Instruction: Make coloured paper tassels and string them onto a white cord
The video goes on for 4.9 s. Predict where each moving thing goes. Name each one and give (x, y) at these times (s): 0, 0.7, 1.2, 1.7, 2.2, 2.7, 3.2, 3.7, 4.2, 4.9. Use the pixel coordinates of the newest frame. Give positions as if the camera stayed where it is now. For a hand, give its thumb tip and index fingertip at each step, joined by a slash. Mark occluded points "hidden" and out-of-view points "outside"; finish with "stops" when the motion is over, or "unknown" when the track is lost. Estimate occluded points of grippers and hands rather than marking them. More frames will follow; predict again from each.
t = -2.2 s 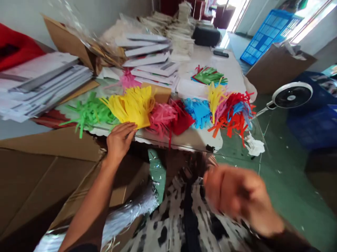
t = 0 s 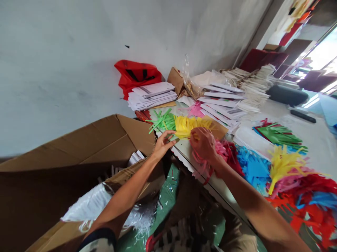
yellow fringed paper sheet: (185, 127) (181, 125) (202, 118) (270, 165) (251, 191) outside (247, 207) (252, 206) (248, 201) (245, 202)
left hand: (177, 141)/(175, 133) (176, 131)/(176, 129) (169, 119)/(172, 118) (178, 143)/(180, 137) (272, 202)/(255, 196) outside/(306, 249) (239, 177)/(234, 171) (244, 220)/(257, 217) (242, 198)/(235, 203) (240, 196)/(243, 189)
right hand: (192, 135)/(189, 136) (190, 121)/(188, 123) (244, 106)/(242, 107) (326, 164)/(317, 164) (298, 197)/(282, 194) outside/(281, 223) (279, 211)/(276, 212) (265, 241)/(264, 216) (268, 213)/(264, 216) (261, 206)/(264, 214)

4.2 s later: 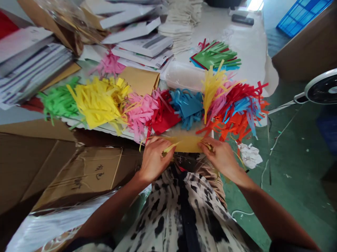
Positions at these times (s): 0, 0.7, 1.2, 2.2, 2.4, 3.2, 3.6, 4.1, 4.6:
left hand: (175, 146)/(173, 152) (177, 144)/(179, 136) (190, 160)/(195, 152) (183, 152)/(186, 150) (177, 146)/(176, 148) (181, 149)/(189, 148) (161, 145)/(165, 144) (186, 147)/(190, 146) (181, 140)/(175, 143)
right hand: (201, 144)/(201, 147) (197, 141)/(203, 144) (206, 156)/(197, 149) (199, 149)/(197, 149) (200, 146)/(201, 148) (199, 149)/(192, 147) (206, 150)/(201, 149) (201, 147)/(198, 147) (201, 140)/(204, 145)

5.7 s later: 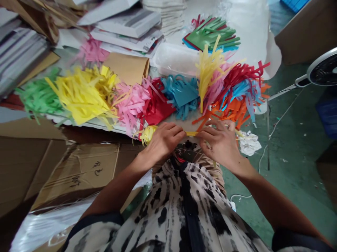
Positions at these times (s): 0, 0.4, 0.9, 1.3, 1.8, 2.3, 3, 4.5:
yellow fringed paper sheet: (192, 134) (189, 132) (187, 130) (186, 130) (183, 131) (182, 132) (184, 147) (157, 138)
left hand: (185, 137)/(185, 136) (185, 132)/(181, 132) (179, 129)/(173, 130) (168, 132)/(178, 131) (178, 138)/(178, 136) (178, 134)/(175, 138) (197, 144)/(190, 143) (156, 124)/(155, 127)
right hand: (201, 136)/(198, 138) (194, 131)/(195, 133) (197, 127)/(199, 130) (199, 130)/(193, 132) (193, 130)/(192, 135) (190, 128)/(189, 133) (203, 131)/(196, 134) (164, 96)/(151, 92)

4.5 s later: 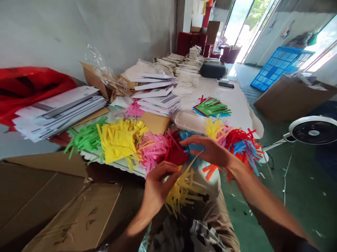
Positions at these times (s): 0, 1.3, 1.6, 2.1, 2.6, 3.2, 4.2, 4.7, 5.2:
yellow fringed paper sheet: (182, 185) (169, 223) hidden hidden hidden hidden (197, 242) (172, 177) (159, 143)
left hand: (182, 173)/(180, 175) (181, 172)/(179, 170) (192, 177)/(191, 177) (203, 186)/(204, 187) (205, 187)/(202, 184) (205, 183)/(202, 179) (208, 190)/(207, 201) (95, 151)/(101, 152) (103, 137)/(110, 132)
right hand: (188, 151)/(179, 147) (191, 133)/(189, 133) (197, 175)/(194, 169) (209, 185)/(206, 188) (211, 185)/(211, 191) (209, 178)/(210, 180) (209, 182)/(204, 173) unknown

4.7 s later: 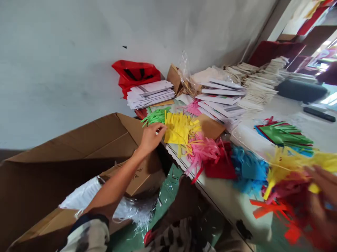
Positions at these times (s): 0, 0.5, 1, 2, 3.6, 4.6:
yellow fringed paper sheet: (277, 189) (267, 152) stops
green fringed paper sheets: (156, 116) (155, 117) (158, 120) (165, 84) (164, 121) (168, 122)
left hand: (166, 128)/(167, 131) (168, 120)/(172, 119) (153, 112)/(156, 109) (135, 91)/(132, 74) (169, 128)/(172, 127) (167, 128)/(166, 127)

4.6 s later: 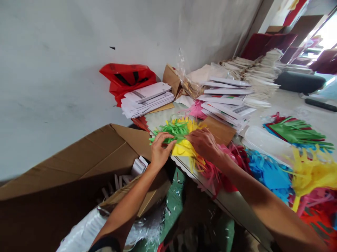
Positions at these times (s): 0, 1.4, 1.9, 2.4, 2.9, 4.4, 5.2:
green fringed paper sheets: (174, 131) (169, 122) (183, 133) (181, 135) (179, 134) (178, 129) (182, 133)
left hand: (175, 140)/(174, 139) (131, 105)/(128, 107) (180, 128)/(179, 126) (179, 131)/(178, 131) (174, 133)/(171, 129) (179, 120)/(174, 125) (183, 129)/(182, 129)
right hand: (189, 139)/(184, 141) (210, 132)/(203, 124) (188, 130)/(189, 131) (185, 134)/(187, 135) (190, 132)/(189, 136) (190, 135)/(190, 131) (191, 132)/(184, 124)

